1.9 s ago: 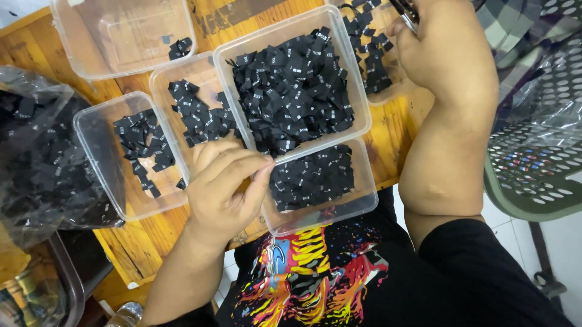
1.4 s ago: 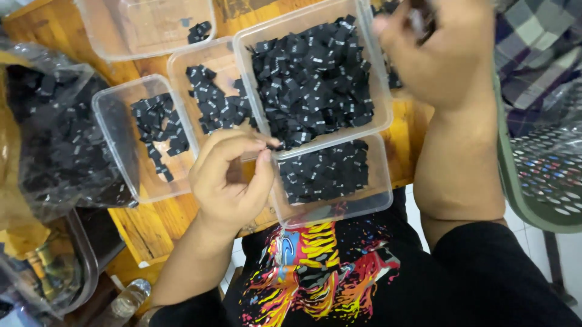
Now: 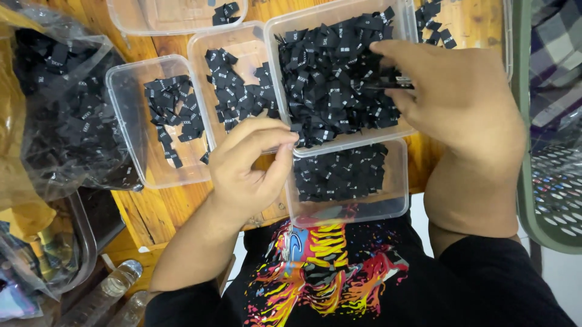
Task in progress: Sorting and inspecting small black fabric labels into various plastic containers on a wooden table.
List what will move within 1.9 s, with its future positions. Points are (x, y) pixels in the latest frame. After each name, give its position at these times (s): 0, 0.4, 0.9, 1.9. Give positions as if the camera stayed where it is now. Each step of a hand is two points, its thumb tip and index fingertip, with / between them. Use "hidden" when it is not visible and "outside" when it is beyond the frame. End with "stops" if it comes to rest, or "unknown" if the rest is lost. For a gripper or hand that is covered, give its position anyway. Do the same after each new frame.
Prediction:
small metal thread snips: (394, 84) (407, 72) (397, 73) (407, 77)
left hand: (286, 139)/(295, 138) (283, 135)/(290, 134) (307, 164)/(319, 162) (306, 150)/(310, 149)
right hand: (398, 85)/(380, 44) (393, 76)/(383, 57) (373, 89)/(372, 53) (393, 80)/(380, 58)

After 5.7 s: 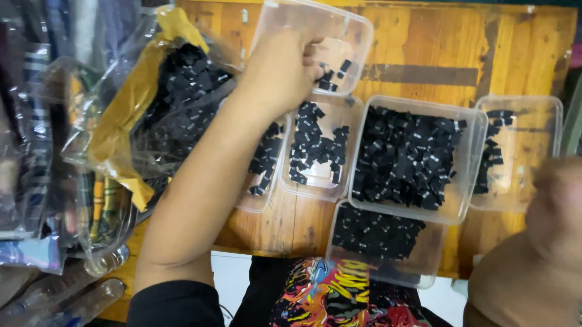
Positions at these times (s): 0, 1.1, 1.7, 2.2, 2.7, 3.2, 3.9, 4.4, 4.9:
small metal thread snips: hidden (542, 140) (463, 147) (476, 147) (492, 174) (478, 182) (521, 192) (490, 257) (464, 236)
left hand: (317, 71)/(322, 42) (350, 214)/(355, 183) (359, 200)/(353, 177) (358, 201)/(357, 184) (384, 215)/(383, 203) (411, 197)/(422, 184) (396, 193)/(406, 200) (408, 200)/(407, 202) (398, 206)/(397, 184)
right hand: (559, 185)/(543, 178) (510, 117)/(517, 111) (477, 157)/(462, 124) (459, 146)/(457, 128) (454, 160)/(459, 157) (439, 175)/(433, 176) (494, 179)/(493, 160) (473, 252)/(492, 234) (447, 223)/(459, 211)

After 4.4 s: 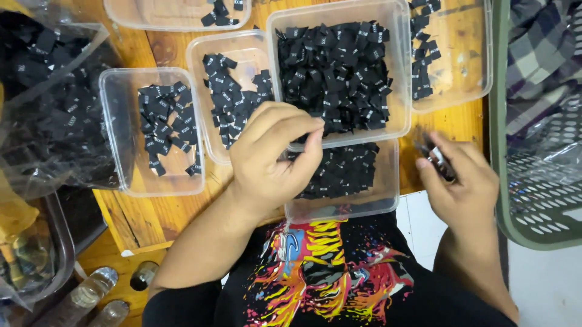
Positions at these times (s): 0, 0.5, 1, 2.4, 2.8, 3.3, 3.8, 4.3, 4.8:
small metal thread snips: (437, 159) (411, 146) stops
small bunch of black fabric labels: hidden (319, 123) (319, 121) (306, 129) (304, 123) (280, 103) (272, 101) (225, 79) (241, 87)
left hand: (319, 125)/(319, 127) (317, 136)/(302, 110) (313, 123)/(314, 116) (313, 139)/(308, 105) (303, 134)/(299, 109) (274, 112)/(290, 116) (268, 112)/(281, 108) (230, 97)/(234, 86) (241, 103)/(254, 94)
right hand: (422, 159)/(434, 135) (392, 138)/(400, 122) (410, 78)/(407, 76) (313, 131)/(321, 121) (312, 118)/(321, 103) (343, 79)/(334, 79) (334, 93)/(334, 94) (335, 84)/(318, 76) (299, 104)/(301, 100)

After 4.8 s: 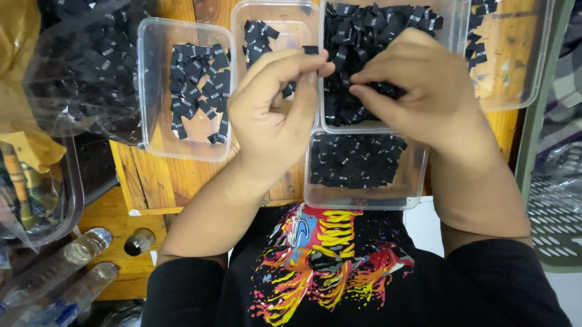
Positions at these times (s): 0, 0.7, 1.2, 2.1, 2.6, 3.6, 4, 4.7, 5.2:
small bunch of black fabric labels: (310, 51) (355, 93) (353, 96) (345, 85) (342, 88) (359, 97) (363, 101) (310, 50) (310, 55)
left hand: (306, 68)/(322, 60) (350, 100)/(357, 87) (356, 106)/(354, 90) (345, 97)/(346, 76) (340, 95)/(347, 81) (342, 108)/(361, 96) (359, 110)/(363, 100) (301, 72)/(317, 62) (298, 74)/(316, 73)
right hand: (351, 84)/(353, 80) (382, 77)/(380, 91) (375, 96)/(372, 102) (392, 114)/(393, 90) (390, 78)/(389, 86) (380, 99)/(378, 101) (375, 102)/(391, 59) (363, 74)/(348, 56) (357, 81)/(337, 65)

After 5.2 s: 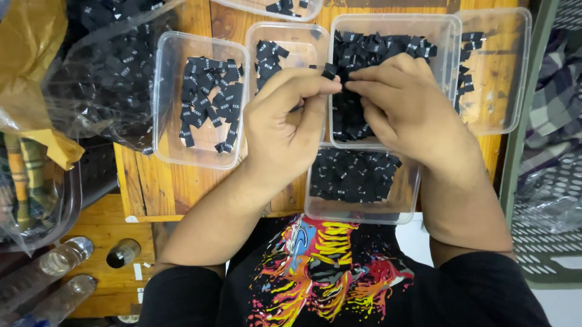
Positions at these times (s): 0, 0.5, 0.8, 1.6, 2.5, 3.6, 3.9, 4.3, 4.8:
small bunch of black fabric labels: (330, 72) (354, 91) (367, 101) (337, 79) (317, 74) (330, 89) (327, 92) (322, 102) (319, 106)
left hand: (318, 88)/(335, 88) (339, 103)/(357, 97) (347, 107)/(365, 95) (337, 93)/(341, 80) (321, 81)/(314, 65) (327, 96)/(346, 73) (319, 104)/(327, 96) (314, 109)/(324, 99) (319, 98)/(312, 108)
right hand: (364, 99)/(346, 83) (378, 101)/(396, 94) (378, 107)/(393, 82) (357, 108)/(345, 88) (374, 101)/(351, 79) (392, 89)/(400, 63) (390, 88)/(390, 73) (386, 91)/(387, 64) (382, 95)/(390, 60)

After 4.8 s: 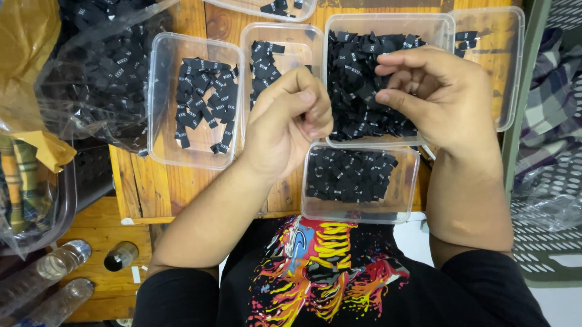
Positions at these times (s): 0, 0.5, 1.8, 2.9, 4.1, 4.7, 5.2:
small metal thread snips: (426, 153) (426, 153) (432, 155) (439, 172) (407, 177) stops
small bunch of black fabric labels: (312, 106) (309, 109) (336, 113) (356, 148) (354, 167) stops
left hand: (312, 98)/(305, 109) (317, 85)/(312, 100) (351, 114)/(359, 103) (382, 140)/(384, 143) (388, 158)/(395, 164) (388, 157)/(396, 166) (387, 158)/(392, 169)
right hand: (376, 95)/(383, 60) (381, 88)/(384, 56) (427, 168)/(440, 159) (451, 174)/(413, 151) (397, 177)/(386, 161) (396, 178)/(387, 162) (392, 176)/(382, 162)

